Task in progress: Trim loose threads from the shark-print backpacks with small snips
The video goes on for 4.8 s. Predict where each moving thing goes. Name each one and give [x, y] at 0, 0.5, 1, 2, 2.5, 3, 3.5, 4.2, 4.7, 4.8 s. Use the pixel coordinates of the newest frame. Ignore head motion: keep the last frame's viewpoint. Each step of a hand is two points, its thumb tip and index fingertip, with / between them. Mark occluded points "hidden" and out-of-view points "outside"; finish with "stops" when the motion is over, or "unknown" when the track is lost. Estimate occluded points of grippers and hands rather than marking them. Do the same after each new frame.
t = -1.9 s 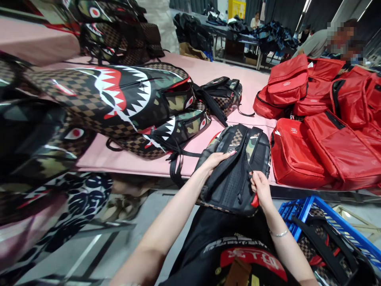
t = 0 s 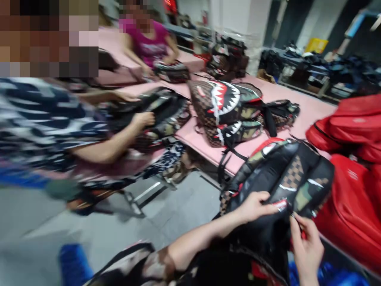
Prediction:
checkered shark-print backpack: [277, 195] [281, 187] stops
small red-handled snips: [301, 230] [301, 220] [309, 212] [306, 195] [302, 195] [294, 197] [291, 197] [307, 195] [300, 198] [298, 198]
left hand: [281, 212]/[275, 211] [280, 206]/[282, 202] [280, 205]/[278, 205] [275, 216]/[274, 209] [275, 218]/[274, 210] [277, 217]/[275, 211] [278, 217]/[275, 210] [272, 212]/[272, 206] [275, 213]/[272, 207] [276, 213]/[273, 206]
right hand: [291, 222]/[293, 217] [294, 217]/[294, 215] [299, 210]/[299, 208] [300, 204]/[298, 197] [295, 205]/[292, 198] [288, 207]/[288, 200] [284, 207]/[283, 201] [302, 199]/[299, 190] [297, 204]/[293, 195] [295, 205]/[291, 196]

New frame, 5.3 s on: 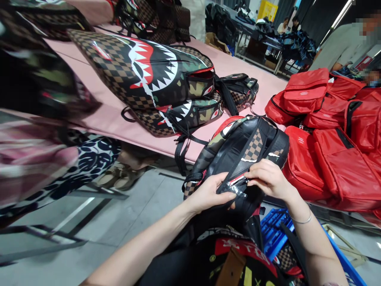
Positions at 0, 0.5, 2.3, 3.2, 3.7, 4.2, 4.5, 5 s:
checkered shark-print backpack: [239, 167] [245, 165] [247, 165] [238, 167] [246, 168] [257, 122] [260, 126] [276, 120]
small red-handled snips: [251, 179] [264, 186] [269, 220] [281, 190] [288, 172] [246, 174] [250, 176] [267, 189]
left hand: [239, 197]/[237, 187] [250, 190]/[249, 180] [221, 159]/[223, 151] [212, 161]/[204, 152] [208, 158]/[206, 154] [231, 124]/[230, 115] [251, 146]/[247, 132] [261, 143]/[260, 147]
right hand: [249, 186]/[245, 179] [261, 190]/[260, 183] [271, 204]/[265, 204] unknown

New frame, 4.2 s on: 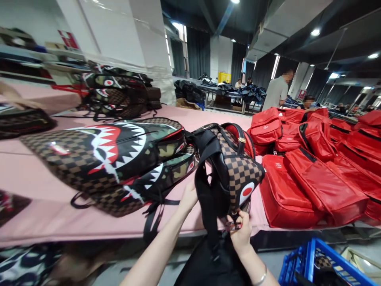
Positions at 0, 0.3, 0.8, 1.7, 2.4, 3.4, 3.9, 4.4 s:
small red-handled snips: [235, 226] [240, 226] [253, 238] [248, 231] [250, 225] [248, 234] [247, 233] [249, 223]
left hand: [204, 179]/[203, 170] [223, 198]/[217, 186] [232, 192]/[233, 195] [232, 192]/[230, 195] [216, 204]/[218, 217] [233, 201]/[232, 204] [233, 201]/[233, 204] [182, 162]/[198, 167]
right hand: [232, 218]/[238, 210] [237, 221]/[241, 213] [252, 219]/[244, 218] [246, 201]/[241, 214] [251, 202]/[247, 214] [247, 207]/[243, 221] [246, 207]/[243, 221] [248, 215]/[245, 216]

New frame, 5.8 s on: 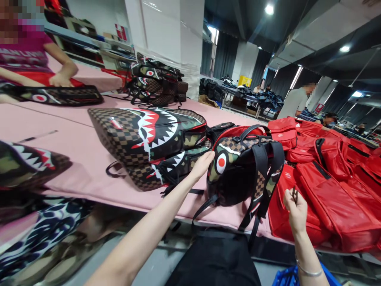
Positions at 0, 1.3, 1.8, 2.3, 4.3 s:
checkered shark-print backpack: [244, 171] [267, 215] [253, 212] [229, 193] hidden
small red-handled snips: [295, 199] [343, 232] [296, 197] [275, 181] [264, 272]
right hand: [288, 192]/[291, 204] [340, 210]/[328, 214] [333, 146]/[318, 160] [272, 181]/[268, 187] [265, 246]/[262, 258]

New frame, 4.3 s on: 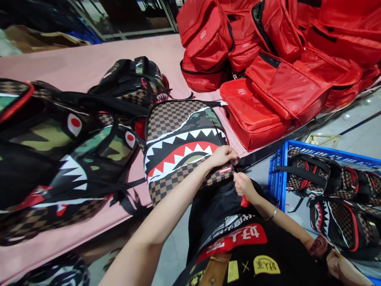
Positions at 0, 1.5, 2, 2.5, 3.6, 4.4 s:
small red-handled snips: [240, 188] [244, 165] [243, 165] [242, 166] stops
right hand: [234, 173]/[236, 180] [241, 167]/[240, 167] [239, 168]/[239, 168] [238, 169]/[237, 169] stops

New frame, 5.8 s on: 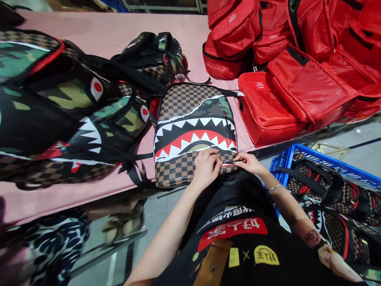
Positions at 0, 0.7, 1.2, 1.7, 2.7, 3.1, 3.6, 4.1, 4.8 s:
small red-handled snips: [240, 160] [239, 161] [249, 166] [244, 166] [235, 167] [236, 189] [228, 190] [228, 193] [238, 179]
right hand: [235, 163]/[234, 162] [234, 164]/[234, 163] [245, 167]/[245, 164] [243, 166]/[241, 165] [233, 168]/[230, 167] [232, 176]/[229, 181] [226, 172]/[222, 178] [230, 172]/[225, 178] [240, 165]/[238, 165]

